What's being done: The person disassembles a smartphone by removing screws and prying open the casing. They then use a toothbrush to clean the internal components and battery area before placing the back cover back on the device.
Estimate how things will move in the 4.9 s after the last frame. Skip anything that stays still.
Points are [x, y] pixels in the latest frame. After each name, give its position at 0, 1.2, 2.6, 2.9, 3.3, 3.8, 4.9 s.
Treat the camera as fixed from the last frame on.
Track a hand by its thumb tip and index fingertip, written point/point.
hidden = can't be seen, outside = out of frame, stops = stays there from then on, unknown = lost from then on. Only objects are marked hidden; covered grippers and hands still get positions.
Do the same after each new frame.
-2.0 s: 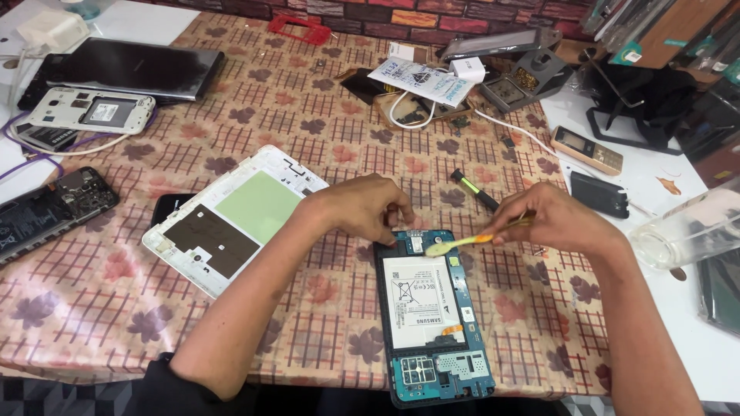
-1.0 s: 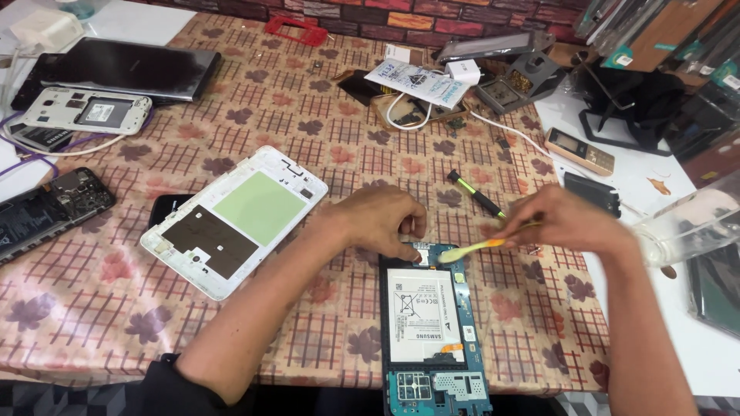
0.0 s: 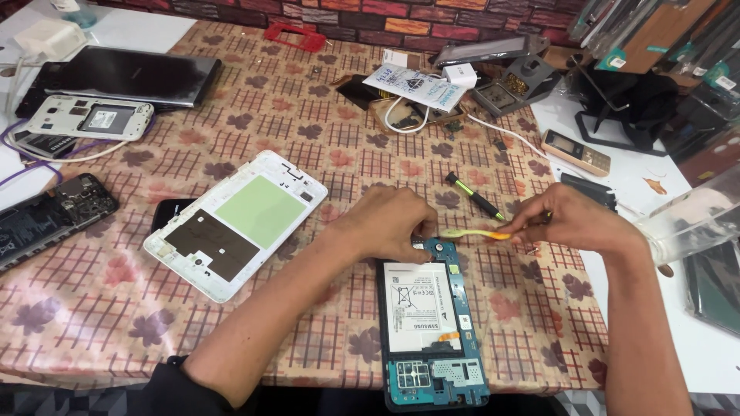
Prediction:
yellow-green toothbrush: [494, 235] [492, 249] [505, 280] [499, 280] [487, 271] [455, 278] [445, 279]
opened tablet with blue circuit board: [431, 321] [414, 272] [414, 272] [413, 270] [410, 272] [414, 274] [418, 274]
left hand: [422, 260]/[419, 237] [426, 283]/[428, 202] [416, 314]/[429, 215] [415, 314]/[428, 215] [412, 298]/[431, 217] [423, 289]/[432, 216] [424, 287]/[431, 215]
right hand: [517, 240]/[510, 236] [515, 250]/[501, 242] [512, 282]/[499, 275] [508, 281]/[492, 273] [498, 271]/[481, 263] [471, 278]/[460, 274] [463, 280]/[448, 274]

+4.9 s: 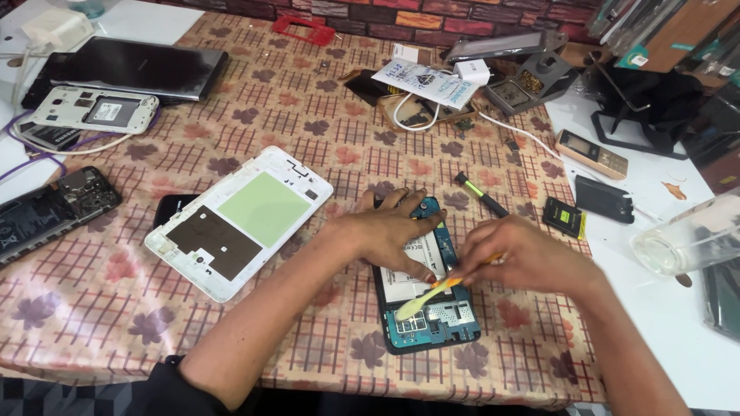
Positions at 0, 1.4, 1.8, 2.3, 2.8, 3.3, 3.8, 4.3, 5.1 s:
yellow-green toothbrush: [451, 281] [457, 289] [454, 288] [461, 293] [491, 287] [492, 270] [499, 276] [501, 276] [494, 229]
left hand: [429, 289]/[438, 216] [428, 289]/[437, 215] [429, 288]/[436, 216] [429, 287]/[438, 215] [430, 289]/[438, 216] [424, 314]/[440, 214] [418, 313]/[437, 214] [419, 315]/[437, 216] [421, 314]/[438, 194]
right hand: [469, 283]/[454, 276] [468, 292]/[452, 284] [460, 292]/[447, 284] [467, 294]/[449, 288] [500, 284]/[484, 277] [505, 271]/[485, 262] [518, 276]/[496, 272] [516, 276]/[497, 267] [510, 233]/[501, 226]

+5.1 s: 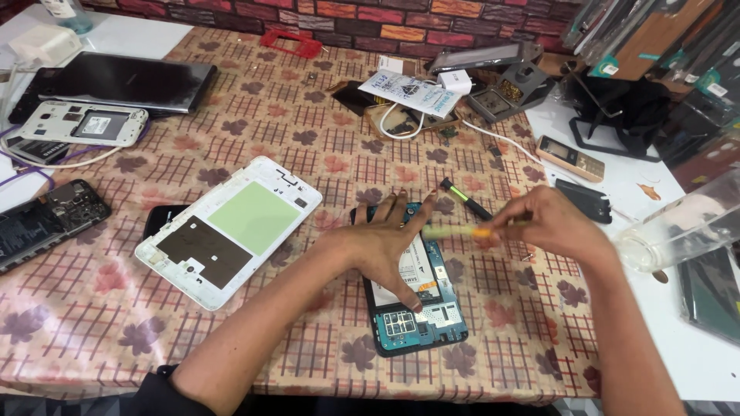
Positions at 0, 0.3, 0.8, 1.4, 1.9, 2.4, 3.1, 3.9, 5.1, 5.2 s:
yellow-green toothbrush: [479, 232] [487, 253] [521, 177] [496, 180] [504, 193] [512, 199] stops
white tablet back cover: [229, 232] [229, 232] [229, 232] [244, 232] [263, 184] [380, 175] [372, 257] [476, 165] [466, 211] [457, 208]
left hand: [410, 317]/[425, 200] [408, 317]/[424, 195] [406, 230]/[398, 168] [323, 185]/[297, 158] [393, 144]/[381, 125] [351, 106]/[342, 104] [346, 132]/[371, 146] [355, 119]/[414, 119] [413, 187]/[435, 141] [405, 176]/[430, 131]
right hand: [495, 236]/[487, 230] [497, 257]/[489, 252] [530, 201]/[519, 157] [502, 197]/[490, 159] [488, 189]/[482, 163] [449, 222]/[445, 184] [424, 280]/[401, 202] [522, 178]/[506, 139] [534, 157]/[519, 149] [529, 156]/[512, 148]

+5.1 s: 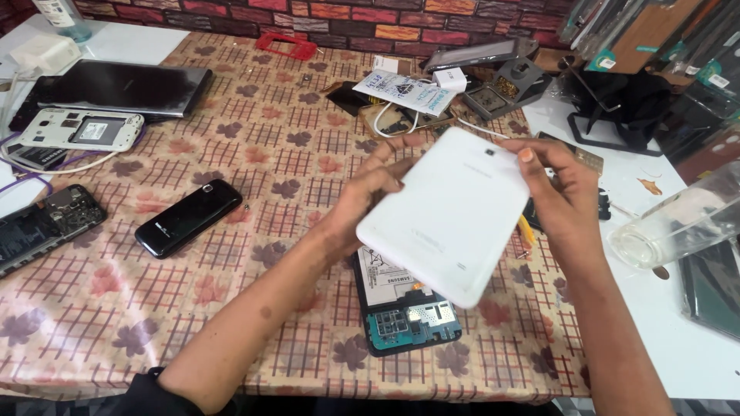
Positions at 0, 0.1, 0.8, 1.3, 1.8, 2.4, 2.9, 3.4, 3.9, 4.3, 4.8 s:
white tablet back cover: [449, 214] [439, 211] [419, 159] [408, 226] [405, 276] [407, 281] [404, 282] [396, 221] [388, 211] [386, 211] [373, 230]
left hand: [400, 191]/[423, 144] [391, 180]/[418, 135] [327, 133]/[400, 128] [324, 130]/[351, 125] [386, 205]/[378, 198] [384, 221]/[382, 195] [382, 196]/[357, 205] [368, 144]/[341, 154] [339, 126]/[330, 139] [338, 122]/[330, 141] [340, 126]/[332, 148]
right hand: [521, 158]/[507, 150] [516, 158]/[500, 150] [486, 205]/[481, 146] [443, 261]/[431, 211] [436, 314]/[442, 232] [442, 343]/[409, 215] [470, 358]/[412, 228] [433, 286]/[428, 181] [423, 238]/[419, 227] [423, 246]/[425, 240] [420, 255]/[425, 253]

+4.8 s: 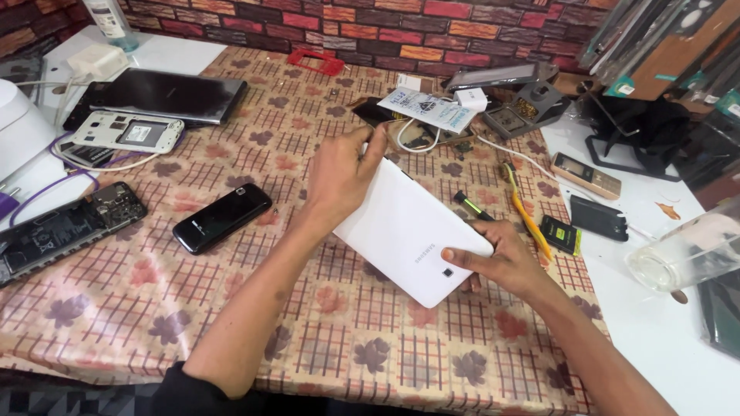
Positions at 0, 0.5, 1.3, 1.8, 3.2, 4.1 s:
white tablet back cover: [407, 229] [407, 224] [406, 212] [302, 101] [168, 109] [168, 109]
opened black smartphone: [67, 230] [67, 230] [67, 230] [67, 230] [67, 230] [169, 251]
small phone motherboard: [117, 205] [117, 205] [117, 205] [117, 205] [117, 205] [201, 197]
left hand: [384, 131]/[373, 151] [369, 131]/[367, 155] [371, 157]/[375, 164] [236, 96]/[233, 94] [201, 179]/[172, 153] [182, 233]/[140, 208]
right hand: [448, 257]/[451, 257] [426, 291]/[429, 249] [443, 253]/[439, 254] [446, 229]/[428, 226] [420, 244]/[405, 241] [416, 249]/[407, 242]

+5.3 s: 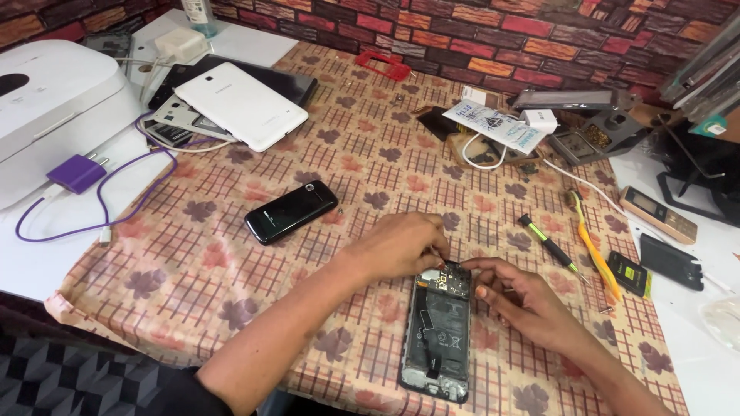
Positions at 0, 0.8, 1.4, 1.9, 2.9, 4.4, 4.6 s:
yellow-green toothbrush: [591, 245] [591, 245] [591, 245] [591, 245] [591, 245] [543, 272] [538, 282]
opened black smartphone: [438, 332] [442, 335] [446, 343] [461, 336] stops
small phone motherboard: [446, 281] [449, 284] [448, 286] [459, 280] [492, 259] stops
left hand: [436, 269]/[439, 259] [450, 269]/[447, 257] [445, 319]/[444, 272] [463, 301]/[470, 269] [477, 269]/[498, 232] [502, 289]/[509, 221] [502, 287]/[512, 216]
right hand: [475, 296]/[462, 270] [483, 297]/[468, 270] [487, 303]/[472, 271] [488, 293]/[484, 291] [521, 265]/[517, 246] [582, 280]/[568, 269] [576, 289]/[565, 277]

